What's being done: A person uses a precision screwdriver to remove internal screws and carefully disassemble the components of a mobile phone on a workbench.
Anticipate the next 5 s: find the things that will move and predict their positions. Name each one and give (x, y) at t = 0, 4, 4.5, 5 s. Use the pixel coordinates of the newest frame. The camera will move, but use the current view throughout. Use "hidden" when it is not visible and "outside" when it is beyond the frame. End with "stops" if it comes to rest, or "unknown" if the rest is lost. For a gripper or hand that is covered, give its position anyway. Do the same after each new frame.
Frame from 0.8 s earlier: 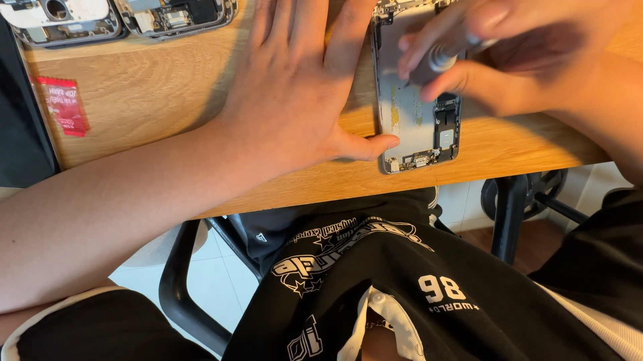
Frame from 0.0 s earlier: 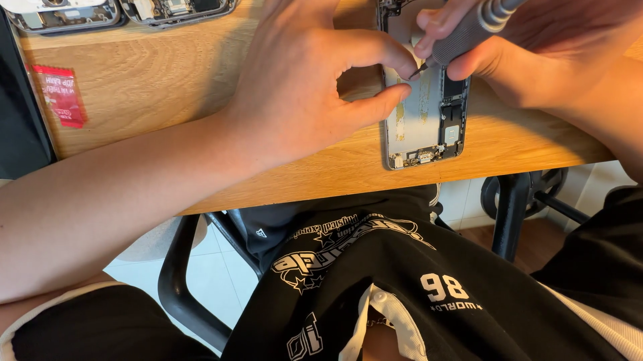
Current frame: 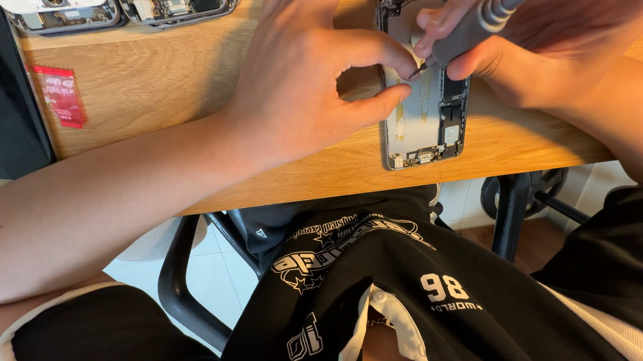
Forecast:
precision screwdriver: (480, 24) hidden (448, 20) (474, 29)

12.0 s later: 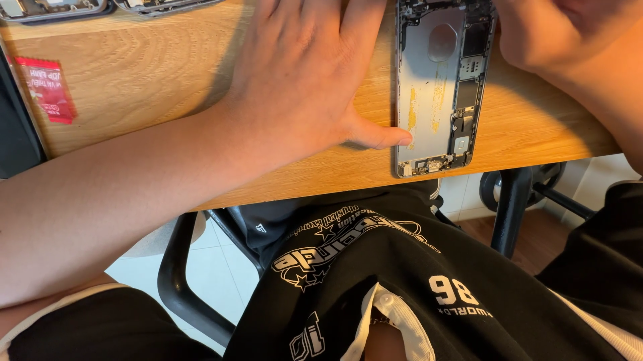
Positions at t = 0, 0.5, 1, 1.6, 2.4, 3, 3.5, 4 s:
precision screwdriver: hidden hidden hidden (541, 195) outside outside (230, 40) (353, 110)
open silver phone chassis with yellow adhesive marks: (442, 86) (442, 86) (438, 78) (489, 42) outside outside stops
open gray phone chassis: (167, 4) (167, 4) (167, 4) (167, 4) (167, 4) (167, 4) outside hidden

